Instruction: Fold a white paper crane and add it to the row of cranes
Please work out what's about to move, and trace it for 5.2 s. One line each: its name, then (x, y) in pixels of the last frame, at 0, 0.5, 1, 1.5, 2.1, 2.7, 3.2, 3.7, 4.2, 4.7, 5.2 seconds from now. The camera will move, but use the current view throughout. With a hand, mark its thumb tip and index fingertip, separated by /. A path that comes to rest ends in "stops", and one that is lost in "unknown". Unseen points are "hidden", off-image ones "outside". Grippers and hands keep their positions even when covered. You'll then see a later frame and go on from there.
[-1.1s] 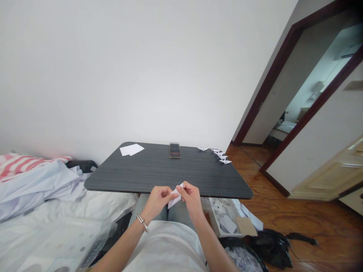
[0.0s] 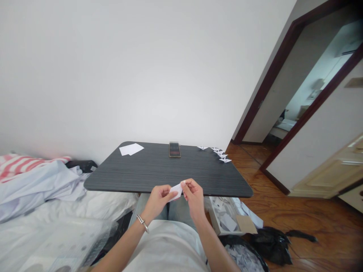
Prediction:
left hand: (178, 193)/(173, 200) (178, 193)/(173, 201) (177, 192)/(174, 199) (179, 193)/(174, 201) (174, 188)/(169, 199) (174, 187)/(171, 198) (173, 185)/(172, 193) (175, 191)/(171, 197) (177, 191)/(173, 198) (179, 194)/(174, 200) (179, 194)/(173, 202)
right hand: (182, 182)/(182, 187) (182, 183)/(185, 192) (181, 184)/(179, 185) (184, 182)/(183, 190) (180, 184)/(184, 192) (185, 182)/(182, 192) (177, 187)/(179, 194) (180, 184)/(180, 191) (177, 186)/(180, 193) (183, 182)/(185, 191) (179, 186)/(180, 191)

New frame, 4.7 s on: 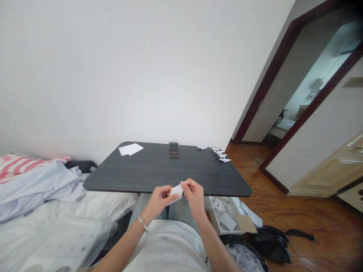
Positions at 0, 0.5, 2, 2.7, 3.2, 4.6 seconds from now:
partly folded white origami paper: (176, 192) (176, 193) (173, 185) stops
left hand: (179, 194)/(174, 200) (178, 194)/(173, 202) (172, 186)/(169, 184) stops
right hand: (182, 182)/(185, 191) (178, 186)/(180, 191) (179, 187)/(175, 188) (177, 189)/(175, 188) (177, 188)/(175, 189) (178, 186)/(178, 187)

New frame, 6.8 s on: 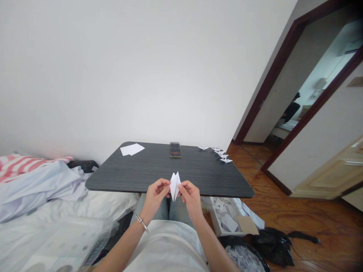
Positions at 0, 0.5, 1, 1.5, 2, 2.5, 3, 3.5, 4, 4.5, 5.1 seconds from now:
right hand: (180, 185)/(178, 189) (178, 186)/(178, 191) (177, 187)/(178, 191) (178, 187)/(177, 190) (175, 188)/(178, 189) (174, 189)/(177, 190) (176, 188)/(176, 191) (176, 188)/(179, 192) (178, 187)/(178, 191) (177, 188)/(176, 189) (177, 187)/(181, 182)

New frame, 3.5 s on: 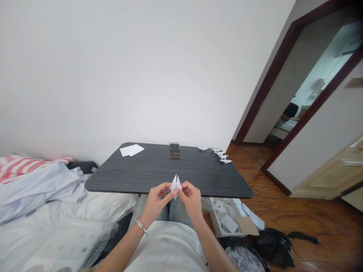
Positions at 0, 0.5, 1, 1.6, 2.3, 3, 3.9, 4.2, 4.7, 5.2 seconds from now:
partly folded white origami paper: (176, 186) (175, 186) (174, 186) (174, 187) (175, 187) (176, 188) (179, 188) (178, 191) (174, 187) (170, 192)
left hand: (176, 192)/(177, 188) (174, 190)/(172, 191) (172, 188)/(173, 188) (173, 188)/(169, 181) (175, 191)/(172, 183) (175, 192)/(171, 195) (179, 199)/(175, 188) (175, 191)/(175, 192) (172, 186)/(169, 191) (173, 186)/(172, 190)
right hand: (176, 188)/(179, 193) (178, 187)/(178, 192) (177, 188)/(176, 190) (177, 188)/(181, 183) (177, 187)/(178, 190) (179, 186)/(179, 191) (181, 184)/(180, 188) (179, 186)/(180, 192) (177, 187)/(177, 193) (174, 189)/(176, 197)

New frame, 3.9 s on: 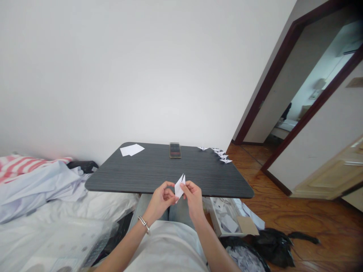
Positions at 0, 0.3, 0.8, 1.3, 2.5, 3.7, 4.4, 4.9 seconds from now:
partly folded white origami paper: (179, 188) (178, 191) (175, 187) (170, 192) (169, 186) (172, 188) (173, 191) (172, 194)
left hand: (180, 199)/(176, 188) (176, 191)/(175, 192) (172, 186)/(170, 191) (173, 186)/(172, 190) (165, 181)/(163, 184) (171, 187)/(172, 183) (172, 189)/(172, 188) (173, 192)/(169, 194)
right hand: (181, 184)/(180, 188) (179, 186)/(181, 192) (177, 187)/(177, 193) (174, 189)/(177, 197) (176, 188)/(175, 191) (179, 187)/(179, 182) (177, 189)/(178, 189) (175, 193)/(179, 192)

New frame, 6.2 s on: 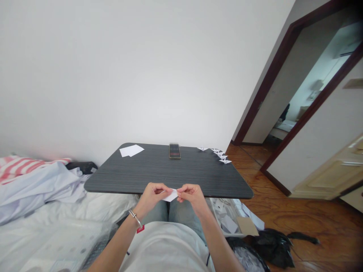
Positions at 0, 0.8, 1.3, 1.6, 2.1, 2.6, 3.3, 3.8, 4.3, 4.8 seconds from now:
left hand: (172, 193)/(172, 194) (170, 192)/(172, 194) (171, 193)/(170, 193) (171, 189)/(167, 190) (171, 191)/(166, 190) (169, 188)/(166, 189) (172, 191)/(171, 192) stops

